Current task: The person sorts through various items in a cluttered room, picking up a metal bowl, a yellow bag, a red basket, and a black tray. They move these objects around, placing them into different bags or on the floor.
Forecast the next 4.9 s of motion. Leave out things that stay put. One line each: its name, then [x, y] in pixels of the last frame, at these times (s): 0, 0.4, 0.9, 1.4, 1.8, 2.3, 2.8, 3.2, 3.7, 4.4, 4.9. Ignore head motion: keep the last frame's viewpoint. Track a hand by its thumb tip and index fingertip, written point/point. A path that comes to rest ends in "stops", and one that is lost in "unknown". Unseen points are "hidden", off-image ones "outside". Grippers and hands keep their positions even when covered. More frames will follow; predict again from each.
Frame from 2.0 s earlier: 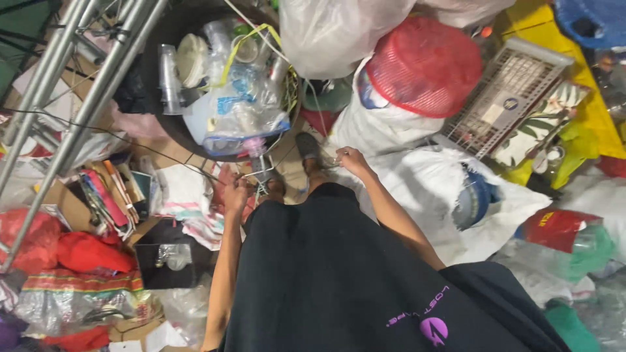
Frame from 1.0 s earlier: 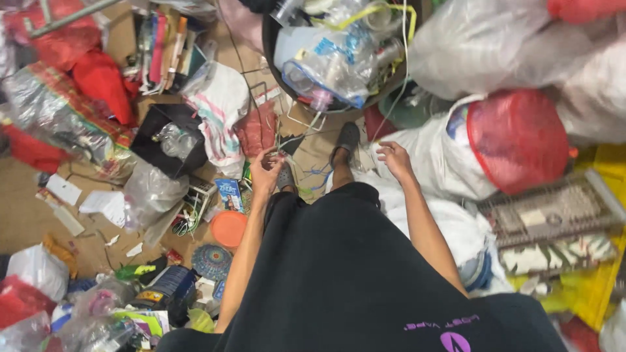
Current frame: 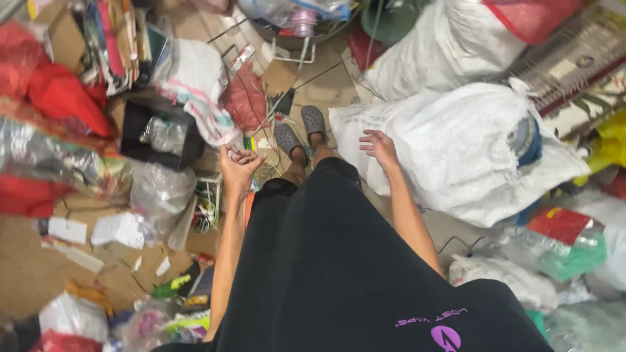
black box with clear plastic cups: [159, 133] [159, 133] [159, 133] [159, 133] [159, 133] [159, 133] [147, 106] [146, 109] [128, 112] [159, 110] [265, 103]
left hand: [261, 153]/[240, 144] [241, 183]/[220, 175] [221, 212]/[200, 213] [188, 207]/[180, 202] [170, 177]/[177, 178] [145, 132]/[141, 135] [141, 120]/[121, 123] [120, 117]/[100, 116] [99, 126]/[87, 115] [112, 120]/[96, 107] [228, 107]/[221, 102]
right hand: [372, 133]/[365, 129] [341, 135]/[336, 133] [293, 132]/[291, 131] [261, 139]/[258, 139] [252, 131]/[251, 131] [200, 122]/[202, 116] [179, 101]/[179, 91] [187, 99]/[193, 99] [178, 109]/[180, 111] [223, 130]/[223, 133] [310, 110]/[311, 114]

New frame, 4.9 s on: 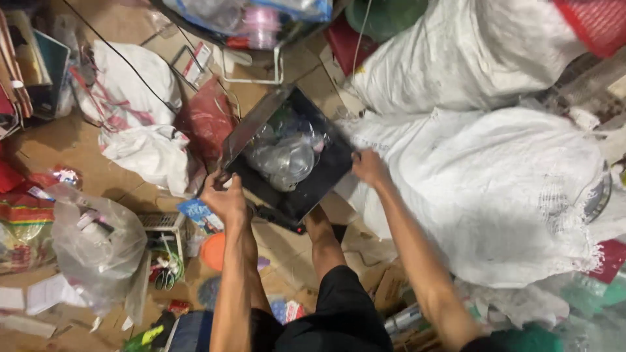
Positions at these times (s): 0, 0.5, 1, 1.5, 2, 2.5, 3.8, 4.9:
black box with clear plastic cups: [287, 154] [303, 96] [319, 86] [335, 109] [325, 64] [315, 75] [317, 68] [324, 72]
bundle of pale green plastic straps: [233, 108] [233, 108] [233, 108] [233, 108] [233, 108] [233, 108] [233, 108] [246, 112]
left hand: [234, 174]/[221, 169] [264, 132]/[251, 129] [281, 132]/[268, 133] [294, 153]/[283, 151] [291, 88]/[268, 65] [280, 127]/[279, 122] [303, 118]/[289, 101] [257, 185]/[252, 175]
right hand: [352, 152]/[353, 155] [366, 100]/[361, 92] [384, 68]/[376, 58] [405, 105]/[410, 105] [379, 89]/[382, 85] [366, 91]/[366, 88] [365, 81]/[367, 75] [241, 138]/[233, 131]

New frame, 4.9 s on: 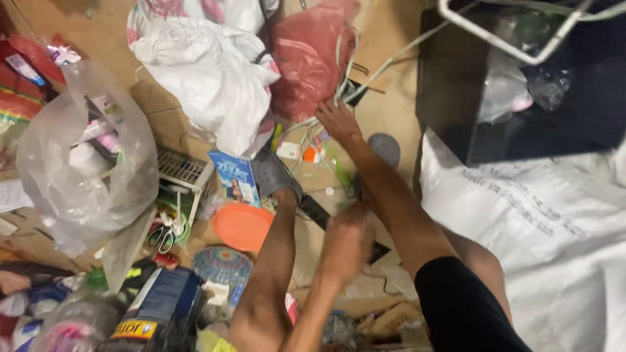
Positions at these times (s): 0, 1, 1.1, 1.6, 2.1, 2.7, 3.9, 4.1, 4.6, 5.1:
bundle of pale green plastic straps: [342, 93] outside hidden hidden hidden hidden hidden hidden hidden hidden
left hand: [372, 230]/[367, 209] [413, 321]/[398, 290] [437, 348]/[420, 309] outside outside unknown

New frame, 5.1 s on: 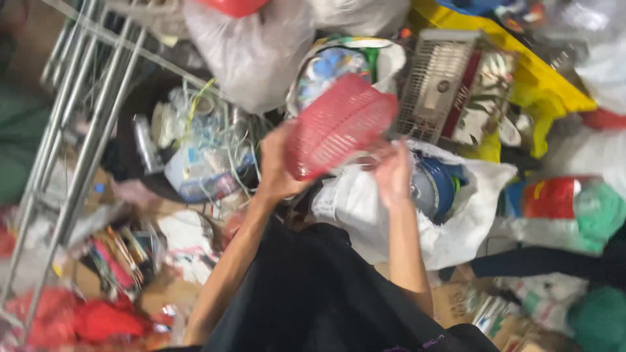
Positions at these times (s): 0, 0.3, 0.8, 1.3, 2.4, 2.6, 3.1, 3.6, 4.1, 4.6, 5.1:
red plastic basket: [340, 125] [353, 118] [338, 73] stops
white woven sack of plastic bowls: [430, 205] [430, 205] [430, 205] [430, 205] [430, 205] [430, 205] [430, 205] [430, 205] [430, 205] [409, 209] [420, 212]
left hand: [321, 165]/[288, 120] [326, 167]/[333, 127] [315, 164]/[308, 143] [277, 210]/[275, 191] [293, 262]/[286, 230] [302, 267]/[303, 248] [308, 295]/[311, 285] [359, 303]/[360, 291] [430, 264]/[430, 241] [410, 259]/[416, 252] [418, 257]/[406, 254]
right hand: [400, 140]/[376, 138] [420, 133]/[413, 136] [343, 122]/[344, 119] [326, 165]/[328, 158] [345, 216]/[339, 209] [361, 233]/[354, 225] [369, 287]/[361, 277] [400, 285]/[395, 273] [454, 294]/[447, 283] [451, 282]/[445, 274] [426, 263]/[420, 240]

